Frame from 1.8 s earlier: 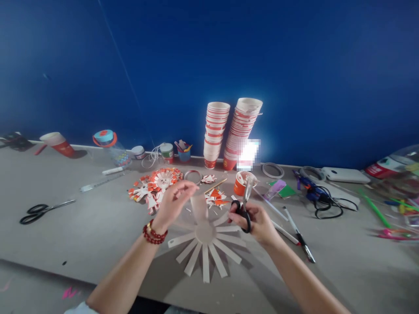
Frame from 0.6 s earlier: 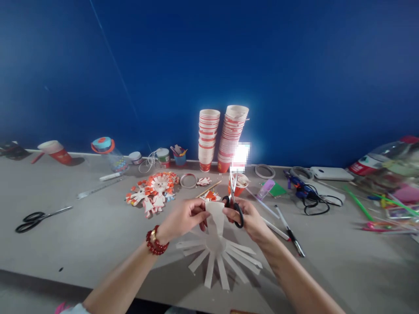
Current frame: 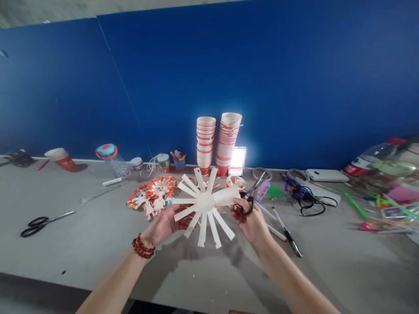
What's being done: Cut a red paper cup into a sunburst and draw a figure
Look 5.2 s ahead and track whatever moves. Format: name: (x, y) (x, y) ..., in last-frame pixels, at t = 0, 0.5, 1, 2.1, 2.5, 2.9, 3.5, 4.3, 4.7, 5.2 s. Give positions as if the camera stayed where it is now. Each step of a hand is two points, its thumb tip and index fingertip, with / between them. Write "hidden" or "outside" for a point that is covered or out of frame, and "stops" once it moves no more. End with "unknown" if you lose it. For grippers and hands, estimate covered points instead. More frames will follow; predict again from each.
white paper cup sunburst: (206, 202) (201, 206) (200, 221) (203, 227) (203, 226) (202, 226) (201, 225) (206, 217) (207, 224) (207, 226)
black-handled scissors: (249, 196) (243, 220) (240, 257) (253, 253) (244, 244) (242, 242) (234, 242) (237, 234) stops
small red and white paper figure cutout: (203, 185) (203, 185) (203, 185) (203, 185) (203, 185) (203, 185) (203, 185) (203, 184) (205, 203) (210, 250)
left hand: (167, 206)/(192, 204) (162, 205)/(182, 202) (189, 225)/(192, 219) (202, 282)/(215, 235) (198, 275)/(212, 235) (197, 281)/(212, 236) (199, 256)/(211, 228) (201, 188)/(202, 188) (199, 199)/(206, 201) (205, 237)/(209, 237)
right hand: (234, 199)/(239, 202) (228, 220)/(233, 224) (230, 251)/(235, 249) (261, 260)/(266, 262) (254, 249)/(257, 250) (251, 248)/(255, 247) (245, 246)/(249, 245) (231, 231)/(222, 233) (232, 232)/(225, 233) (229, 252)/(217, 242)

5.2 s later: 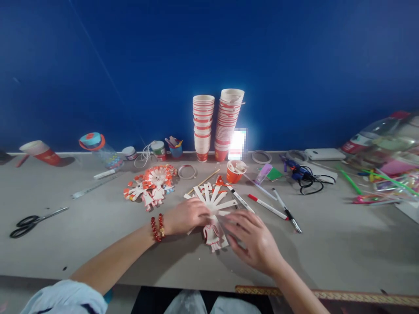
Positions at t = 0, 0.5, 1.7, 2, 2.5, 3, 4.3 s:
left hand: (208, 223)/(212, 222) (219, 280)/(218, 237) (213, 248)/(217, 243) (214, 247)/(215, 244) (214, 243)/(216, 241) (216, 245)/(218, 244) (212, 248)/(217, 247)
right hand: (233, 235)/(221, 227) (229, 245)/(220, 242) (228, 243)/(224, 247) (228, 243)/(225, 247) (229, 243)/(224, 246) (230, 243)/(225, 247) (229, 242)/(218, 232)

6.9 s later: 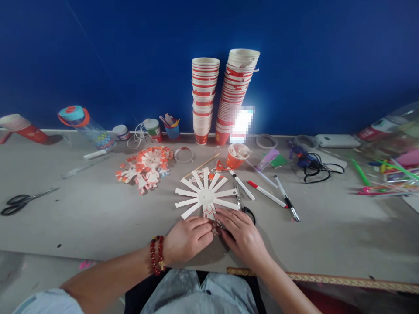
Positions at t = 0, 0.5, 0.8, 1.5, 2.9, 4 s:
left hand: (211, 238)/(213, 236) (211, 237)/(214, 234) (201, 239)/(213, 225) (214, 272)/(218, 230) (200, 246)/(217, 224) (210, 259)/(219, 228)
right hand: (224, 227)/(214, 217) (224, 227)/(214, 215) (224, 227)/(215, 214) (222, 227)/(215, 220) (225, 228)/(216, 219) (225, 232)/(219, 233)

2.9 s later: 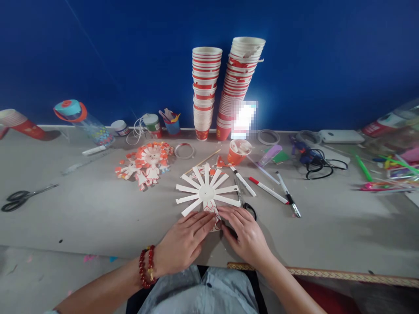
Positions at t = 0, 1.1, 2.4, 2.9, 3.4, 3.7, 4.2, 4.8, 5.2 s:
left hand: (201, 242)/(218, 220) (211, 254)/(219, 224) (204, 241)/(220, 224) (203, 240)/(220, 225) (204, 239)/(219, 225) (204, 238)/(219, 226) (201, 235)/(219, 225) (198, 234)/(218, 226) (198, 234)/(219, 225)
right hand: (226, 224)/(216, 215) (226, 228)/(220, 228) (226, 224)/(217, 225) (222, 227)/(218, 229) (221, 228)/(218, 229) (218, 230)/(217, 231) (216, 234)/(216, 234) (212, 234)/(211, 234) (210, 234)/(211, 236)

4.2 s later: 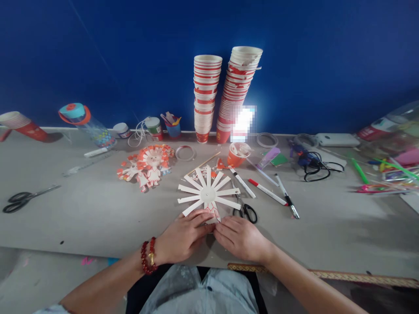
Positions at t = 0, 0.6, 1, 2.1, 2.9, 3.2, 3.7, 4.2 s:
left hand: (202, 237)/(220, 226) (199, 235)/(219, 227) (199, 235)/(219, 226) (200, 236)/(222, 226) (209, 260)/(220, 226) (210, 260)/(219, 226) (209, 259)/(220, 225) (194, 235)/(217, 216)
right hand: (217, 235)/(216, 236) (212, 235)/(212, 235) (211, 235)/(211, 237) (220, 234)/(218, 229) (228, 240)/(219, 236) stops

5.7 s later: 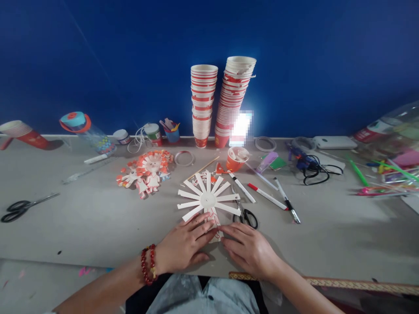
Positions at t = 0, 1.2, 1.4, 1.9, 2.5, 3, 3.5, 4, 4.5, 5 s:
black and white pen: (287, 201) (287, 201) (287, 201) (296, 196) (303, 191) (278, 234) (262, 238) (269, 219) (269, 209) (264, 200)
right hand: (230, 246)/(223, 245) (244, 240)/(234, 235) (253, 200)/(248, 196) (264, 181)/(261, 184) (296, 189)/(299, 193) (276, 232)/(268, 219) (251, 216)/(249, 219) (256, 204)/(251, 210) (257, 196)/(253, 203) (254, 195)/(251, 197)

